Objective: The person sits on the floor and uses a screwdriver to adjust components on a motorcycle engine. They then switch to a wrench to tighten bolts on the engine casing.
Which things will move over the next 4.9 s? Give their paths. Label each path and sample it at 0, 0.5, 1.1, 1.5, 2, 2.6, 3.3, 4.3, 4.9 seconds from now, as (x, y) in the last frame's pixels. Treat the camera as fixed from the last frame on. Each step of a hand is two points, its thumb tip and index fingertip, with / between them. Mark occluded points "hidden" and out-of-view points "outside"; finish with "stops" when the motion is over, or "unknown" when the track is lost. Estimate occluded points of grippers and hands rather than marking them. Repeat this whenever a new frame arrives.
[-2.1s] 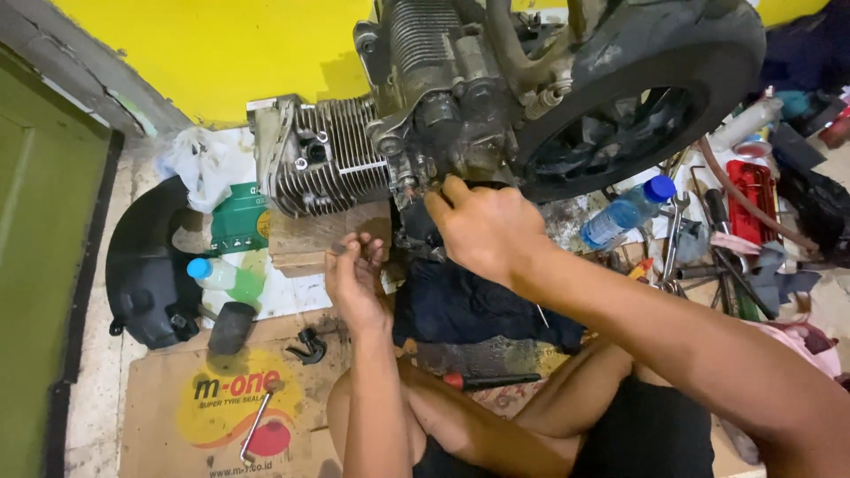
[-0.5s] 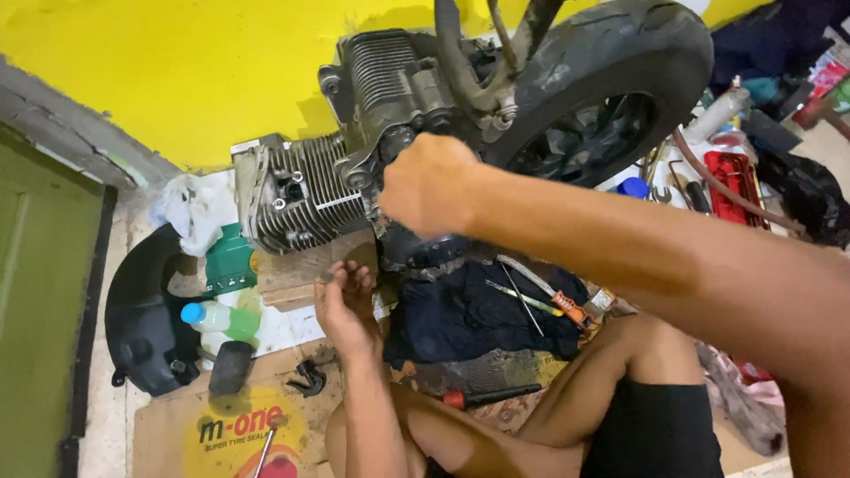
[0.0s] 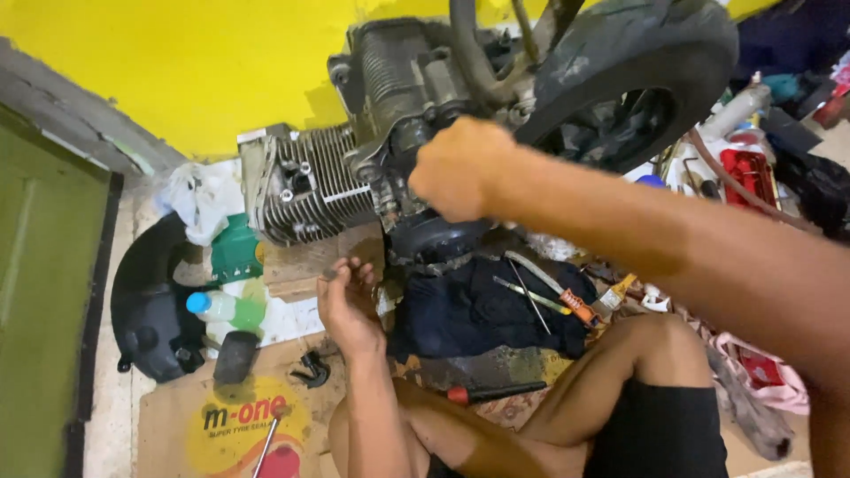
thin dark metal screwdriver: hidden hidden hidden hidden hidden (466, 205) (458, 203) (460, 192) (444, 202)
right hand: (453, 183)/(462, 187) (429, 180)/(441, 194) (467, 188)/(464, 182) (466, 196)/(469, 190) (458, 190)/(464, 195) (445, 212)/(442, 190) (438, 194)/(454, 201) (437, 188)/(449, 184) (432, 182)/(445, 196)

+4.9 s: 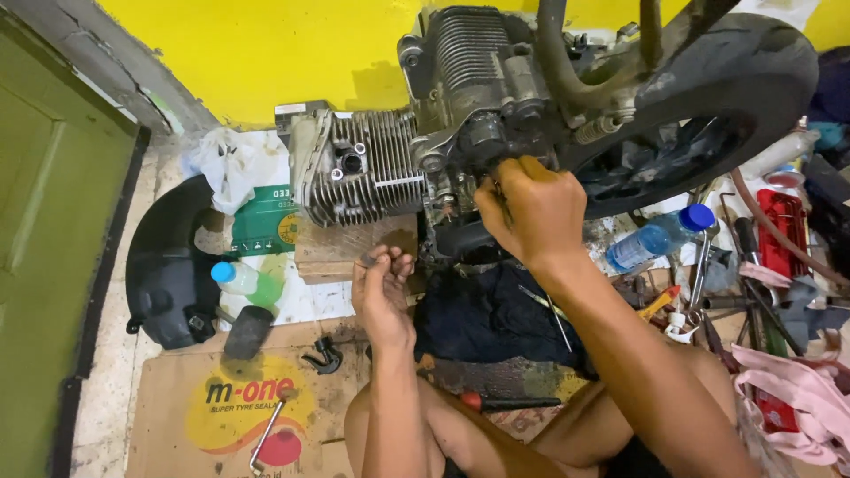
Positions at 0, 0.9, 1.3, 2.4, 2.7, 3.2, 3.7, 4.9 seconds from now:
thin dark metal screwdriver: (502, 203) (504, 193) (485, 210) (498, 211) (494, 205) (505, 186) (502, 184) (498, 197)
right hand: (492, 181)/(503, 198) (488, 187)/(496, 196) (479, 195)/(481, 196) (475, 188)/(481, 196) (465, 180)/(465, 186) (474, 170)/(473, 170) (469, 168)/(466, 169) (474, 167)/(473, 163)

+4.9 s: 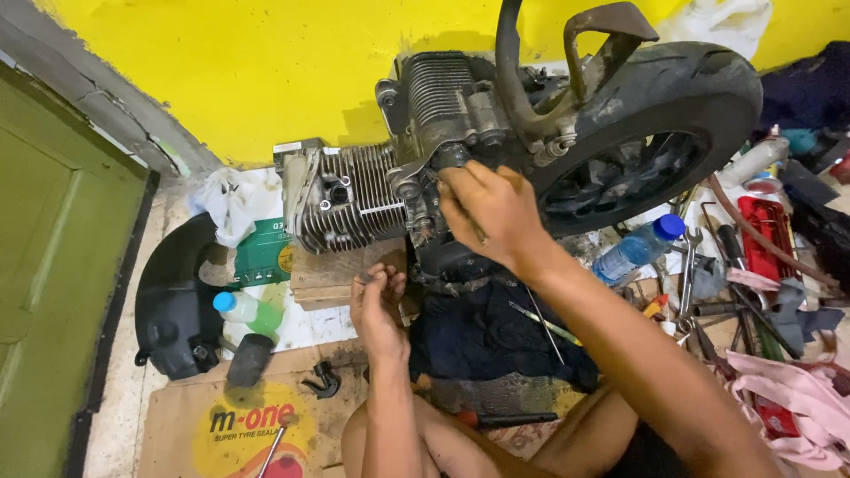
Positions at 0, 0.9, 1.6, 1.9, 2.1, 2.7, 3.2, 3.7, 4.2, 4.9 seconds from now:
thin dark metal screwdriver: (467, 216) (455, 238) (461, 213) (458, 239) (449, 255) (462, 249) (462, 234) (459, 236) (460, 244) (461, 218)
right hand: (444, 191)/(443, 187) (436, 207)/(434, 199) (445, 196)/(447, 183) (451, 206)/(449, 192) (450, 217)/(442, 202) (443, 214)/(443, 202) (446, 218)/(444, 211) (441, 200)/(434, 192) (440, 210)/(434, 205) (442, 207)/(448, 202)

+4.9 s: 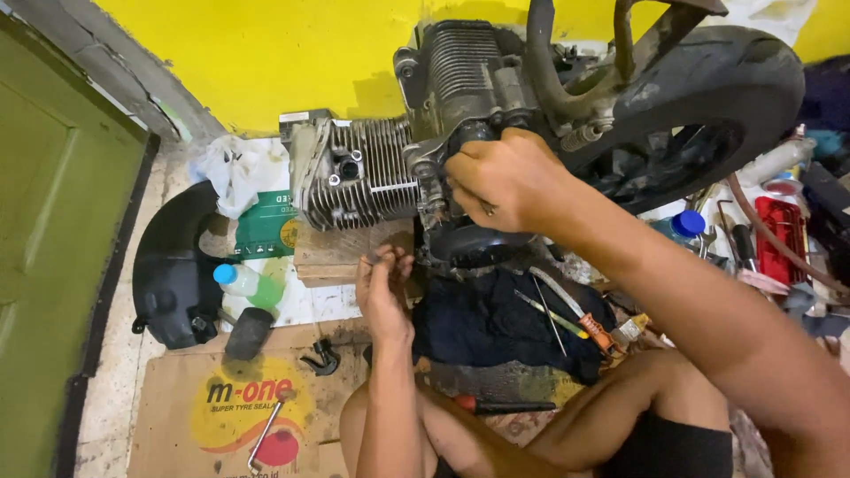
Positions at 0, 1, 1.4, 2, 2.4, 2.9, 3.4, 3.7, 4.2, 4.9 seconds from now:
thin dark metal screwdriver: (478, 200) (473, 216) (479, 230) (502, 242) (507, 227) (504, 274) (506, 283) (489, 273) (483, 265) (513, 223)
right hand: (459, 187)/(465, 182) (471, 186)/(471, 192) (468, 206)/(474, 202) (478, 214)/(480, 208) (483, 210)/(484, 202) (486, 240)/(481, 229) (489, 250)/(482, 232) (474, 247)/(468, 226) (480, 230)/(471, 217) (487, 208)/(489, 205)

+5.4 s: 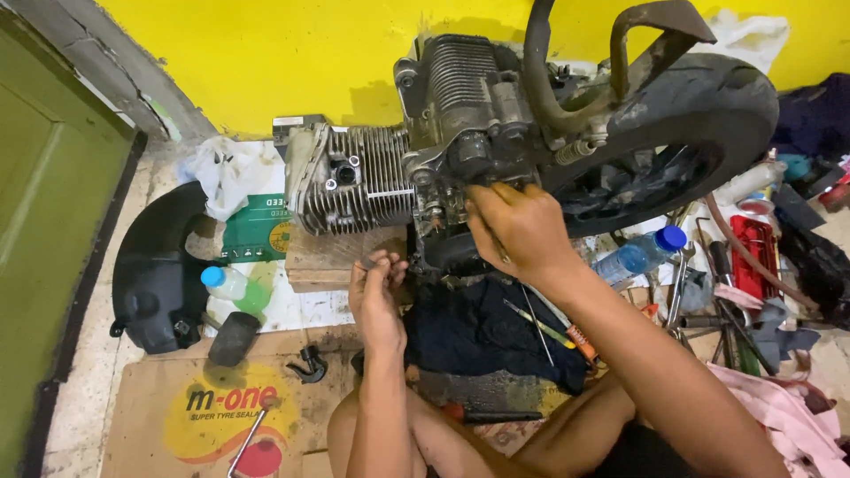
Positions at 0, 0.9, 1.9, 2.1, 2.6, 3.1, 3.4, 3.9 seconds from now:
thin dark metal screwdriver: (491, 235) (504, 235) (471, 243) (474, 247) (475, 242) (492, 211) (553, 198) (488, 220)
right hand: (474, 209)/(472, 204) (481, 215)/(476, 213) (465, 212)/(461, 202) (474, 217)/(470, 213) (470, 207)/(472, 208) (481, 205)/(498, 215) (512, 193)/(503, 192) (484, 195)/(493, 219)

